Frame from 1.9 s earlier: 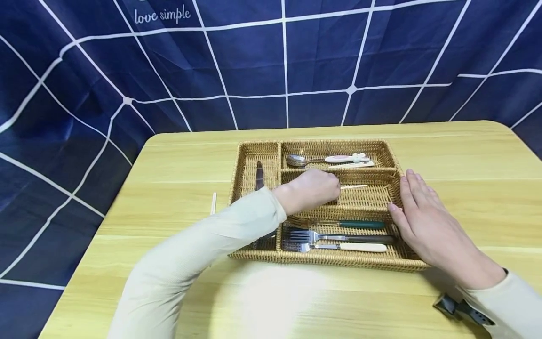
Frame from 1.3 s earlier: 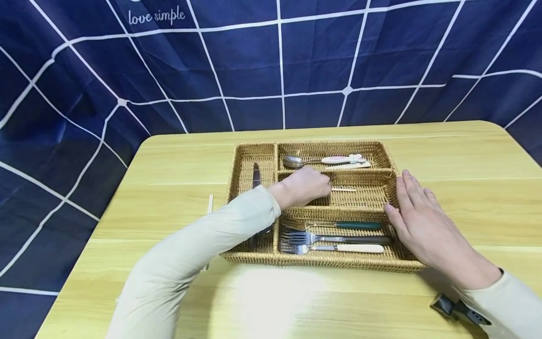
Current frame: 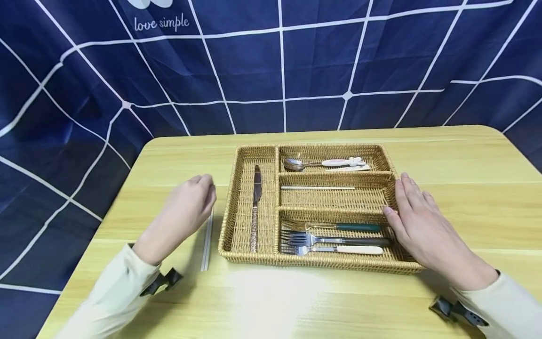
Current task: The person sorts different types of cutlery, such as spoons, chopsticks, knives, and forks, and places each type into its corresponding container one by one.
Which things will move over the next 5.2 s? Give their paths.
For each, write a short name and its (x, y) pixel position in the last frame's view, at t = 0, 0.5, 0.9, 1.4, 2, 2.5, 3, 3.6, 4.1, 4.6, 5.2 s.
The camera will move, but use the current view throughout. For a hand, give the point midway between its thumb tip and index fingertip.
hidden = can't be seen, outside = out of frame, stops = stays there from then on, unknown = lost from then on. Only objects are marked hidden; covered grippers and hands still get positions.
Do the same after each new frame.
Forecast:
white chopstick: (206, 234) (206, 234) (206, 234) (206, 232) (197, 233) (203, 200) (249, 188) (303, 185) (329, 181) (328, 181) (320, 192)
left hand: (218, 193) (203, 228) (205, 236) (206, 236) (203, 237) (205, 210) (249, 202) (301, 191) (330, 180) (327, 185) (318, 194)

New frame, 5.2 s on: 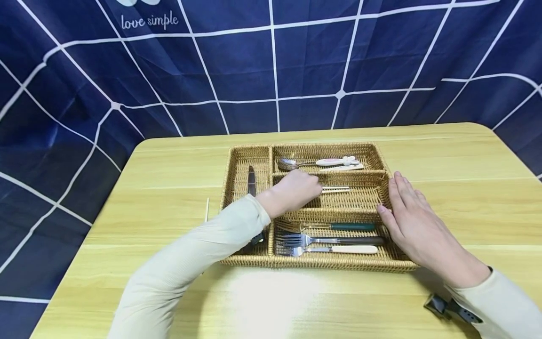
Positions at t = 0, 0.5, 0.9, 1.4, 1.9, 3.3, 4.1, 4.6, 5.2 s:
white chopstick: (207, 217) (207, 217) (207, 217) (207, 217) (207, 217) (204, 237) (190, 217) (217, 197) (269, 181)
left hand: (313, 195) (309, 193) (309, 185) (254, 182) (208, 201) (210, 236) (196, 221) (219, 208) (270, 188)

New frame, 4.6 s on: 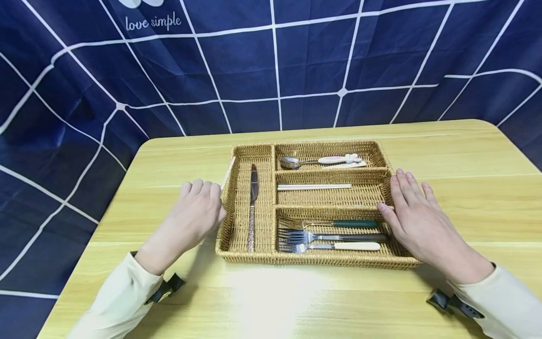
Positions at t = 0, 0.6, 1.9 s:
white chopstick: (219, 193) (271, 177) (319, 189)
left hand: (222, 205) (272, 185) (321, 195)

